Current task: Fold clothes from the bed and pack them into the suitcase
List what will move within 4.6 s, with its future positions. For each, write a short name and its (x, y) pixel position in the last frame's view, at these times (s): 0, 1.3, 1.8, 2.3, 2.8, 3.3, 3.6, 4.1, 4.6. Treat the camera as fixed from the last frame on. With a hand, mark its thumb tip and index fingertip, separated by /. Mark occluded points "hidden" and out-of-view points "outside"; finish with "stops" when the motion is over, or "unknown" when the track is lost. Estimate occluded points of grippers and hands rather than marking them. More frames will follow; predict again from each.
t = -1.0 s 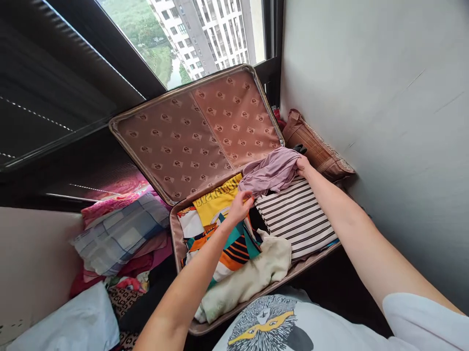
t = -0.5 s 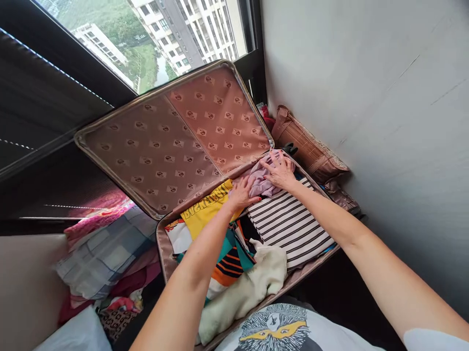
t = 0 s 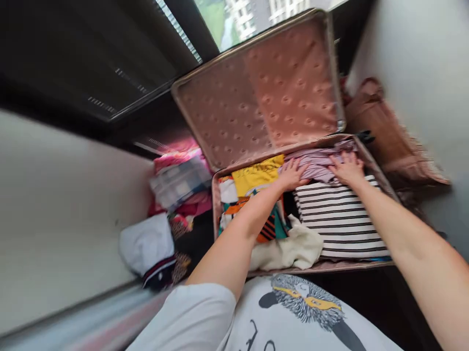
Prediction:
dark gray folded garment: (196, 239) (199, 249) (156, 277) (149, 277) (209, 240) (230, 197) (237, 193) (231, 194) (241, 191)
left hand: (307, 181)/(308, 167) (203, 253)/(202, 250) (157, 284)/(164, 272) (159, 270)/(168, 260) (205, 243)/(214, 227) (233, 204)/(220, 188) (250, 206)/(245, 189) (244, 224)/(243, 210) (198, 264)/(201, 257)
right hand: (328, 166)/(331, 157) (203, 260)/(200, 252) (201, 254)/(202, 245) (152, 272)/(165, 265) (224, 244)/(233, 222) (250, 203)/(251, 185) (248, 208)/(247, 196) (219, 195)/(215, 184) (221, 196)/(220, 187)

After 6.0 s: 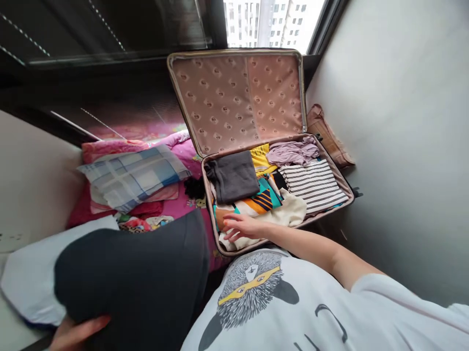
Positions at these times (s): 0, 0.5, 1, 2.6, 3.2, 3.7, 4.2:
black folded garment: hidden (274, 177) (292, 155) (296, 158) stops
blue plaid pillow: (134, 177) (134, 177) (134, 177) (134, 177) (132, 172) (125, 142) (237, 194)
right hand: (223, 220)/(220, 219) (305, 162)/(302, 161) (322, 165)/(323, 156) (223, 206)/(219, 195) (224, 208)/(220, 196) (219, 206)/(217, 190) (261, 176)/(249, 181)

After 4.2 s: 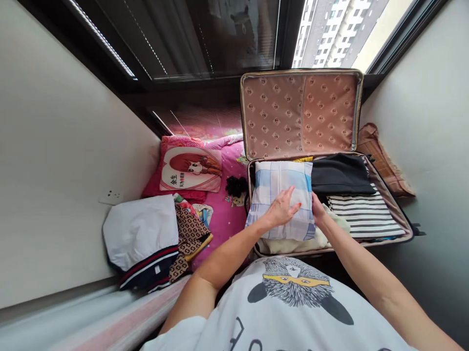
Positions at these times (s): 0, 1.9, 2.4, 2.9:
blue plaid pillow: (282, 198) (286, 208) stops
pink cartoon girl pillow: (191, 169) (189, 162) (259, 174) (373, 195)
left hand: (298, 202)/(293, 186) (194, 164)/(195, 164) unknown
right hand: (308, 186)/(292, 189) (285, 197)/(281, 189) (331, 175)/(313, 171) (385, 224)/(388, 219)

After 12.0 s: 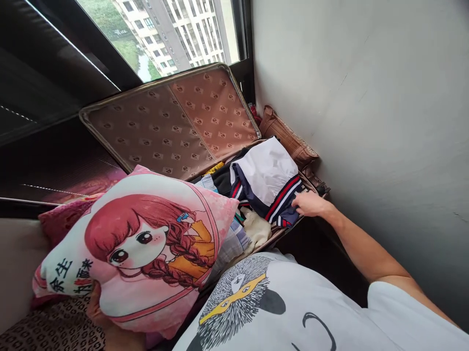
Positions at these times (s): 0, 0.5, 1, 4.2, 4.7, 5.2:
pink cartoon girl pillow: hidden hidden (267, 189) (280, 175) stops
white jacket with navy striped trim: (267, 178) (263, 186) (271, 145) hidden hidden hidden
brown patterned garment: (55, 327) (55, 327) (55, 327) outside (61, 347) (172, 261)
right hand: (293, 206)/(288, 202) (260, 179)/(261, 164) (298, 158)/(300, 150) unknown

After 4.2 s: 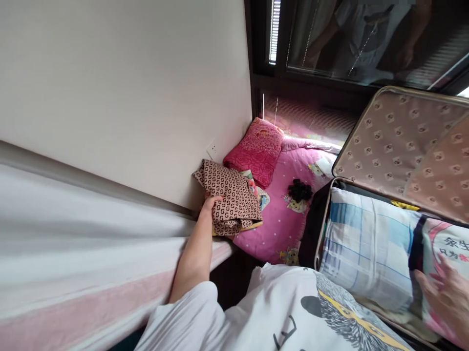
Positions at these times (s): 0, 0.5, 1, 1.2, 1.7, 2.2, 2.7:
brown patterned garment: (231, 195) (315, 229) (454, 286) (437, 280) (459, 290) outside hidden

